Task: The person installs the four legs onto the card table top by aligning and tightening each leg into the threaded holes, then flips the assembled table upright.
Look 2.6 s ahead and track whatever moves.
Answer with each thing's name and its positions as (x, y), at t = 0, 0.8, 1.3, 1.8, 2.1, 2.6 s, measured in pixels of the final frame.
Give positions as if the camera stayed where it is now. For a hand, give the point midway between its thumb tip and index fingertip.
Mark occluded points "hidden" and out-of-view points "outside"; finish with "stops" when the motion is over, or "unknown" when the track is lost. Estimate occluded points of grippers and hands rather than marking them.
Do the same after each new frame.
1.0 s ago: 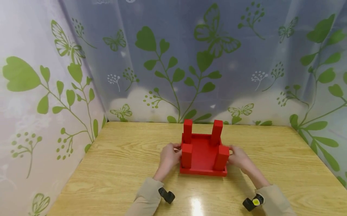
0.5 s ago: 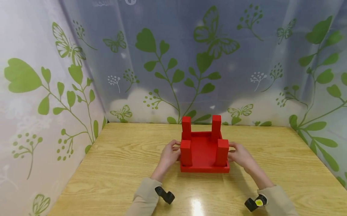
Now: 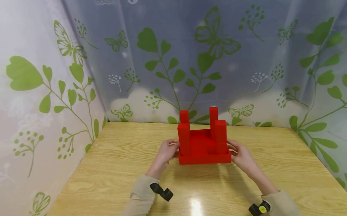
small red table: (203, 144) (205, 133) (205, 138) (203, 142) (202, 145) hidden
left hand: (181, 141) (183, 137) (182, 133) (179, 132) (179, 135) unknown
right hand: (222, 144) (223, 138) (225, 131) (221, 133) (220, 136) unknown

